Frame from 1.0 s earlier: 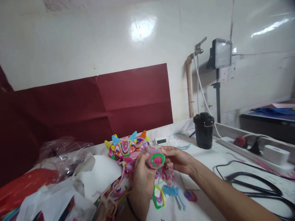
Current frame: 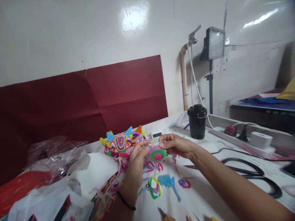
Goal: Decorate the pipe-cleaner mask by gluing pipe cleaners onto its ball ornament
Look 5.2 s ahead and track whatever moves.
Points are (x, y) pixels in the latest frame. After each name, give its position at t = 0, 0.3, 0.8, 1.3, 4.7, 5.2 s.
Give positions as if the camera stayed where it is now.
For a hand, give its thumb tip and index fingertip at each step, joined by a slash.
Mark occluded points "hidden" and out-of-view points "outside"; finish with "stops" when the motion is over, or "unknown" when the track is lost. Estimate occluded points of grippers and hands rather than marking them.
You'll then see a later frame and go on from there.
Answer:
pink and green ball ornament: (157, 154) (156, 163) (156, 163) (157, 161) (158, 158) (153, 158)
long pink pipe cleaner: (175, 158) (176, 160) (178, 165) (178, 164) (179, 170) (179, 170)
right hand: (159, 147)/(162, 145) (156, 156)/(160, 150) (157, 156)/(157, 147) (156, 153)/(158, 144) unknown

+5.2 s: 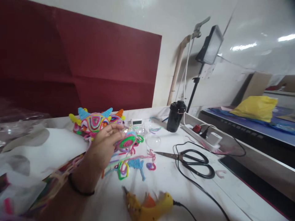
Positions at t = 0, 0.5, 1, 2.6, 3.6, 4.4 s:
pink and green ball ornament: (126, 142) (118, 135) (123, 139) (147, 154) hidden (146, 149)
long pink pipe cleaner: (149, 157) (149, 157) (146, 156) (167, 135) (169, 138) (159, 145)
left hand: (126, 135)/(122, 128) (113, 128)/(110, 123) (121, 132)/(118, 126) (150, 147)/(148, 142) unknown

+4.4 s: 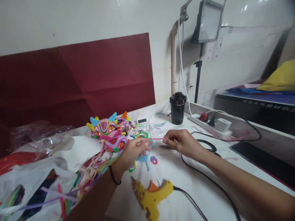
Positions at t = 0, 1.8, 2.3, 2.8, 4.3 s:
long pink pipe cleaner: (159, 139) hidden hidden (155, 162) (161, 176)

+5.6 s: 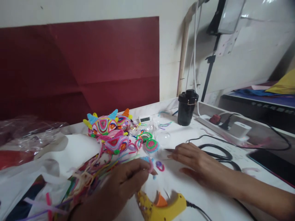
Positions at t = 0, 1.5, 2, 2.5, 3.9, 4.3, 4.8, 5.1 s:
long pink pipe cleaner: (152, 168) (169, 204) (168, 199) (177, 188) outside outside outside (184, 211)
right hand: (177, 166)/(166, 160) (214, 199)/(210, 214) (214, 192)/(213, 207) (228, 190)/(224, 199) outside/(190, 199) outside outside (217, 213)/(195, 205)

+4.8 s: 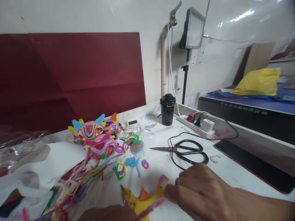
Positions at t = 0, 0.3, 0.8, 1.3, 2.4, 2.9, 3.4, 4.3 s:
pink and green ball ornament: (136, 146) (136, 146) (136, 145) (138, 145) (143, 154) (136, 170) (122, 170) (109, 176)
long pink pipe cleaner: (152, 207) (152, 193) (156, 167) (164, 169) (179, 182) (166, 181) (148, 171) (146, 210)
right hand: (183, 204)/(167, 200) (171, 187)/(162, 187) (177, 164)/(169, 168) (186, 167)/(177, 170) (157, 146)/(159, 150) (143, 151)/(146, 154) (130, 147)/(129, 147) (152, 206)/(156, 208)

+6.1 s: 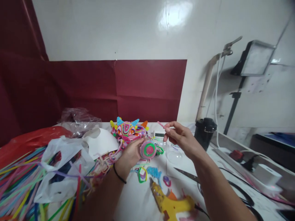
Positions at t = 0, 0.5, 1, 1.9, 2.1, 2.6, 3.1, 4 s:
short pink pipe cleaner: (163, 126) (153, 139) (157, 140) (156, 140) (156, 140) (156, 141) (157, 141) (155, 144)
left hand: (145, 138)/(145, 138) (147, 138)/(148, 140) (150, 137)/(152, 140) (150, 137)/(151, 141) (150, 137)/(151, 141) (150, 137)/(152, 141) (150, 137)/(152, 141) (155, 144)/(151, 144)
right hand: (165, 128)/(165, 130) (155, 138)/(158, 143) (157, 143)/(160, 145) (156, 144)/(160, 147) (156, 144)/(161, 147) (155, 146)/(161, 148) (156, 144)/(161, 147) (157, 147)/(162, 150)

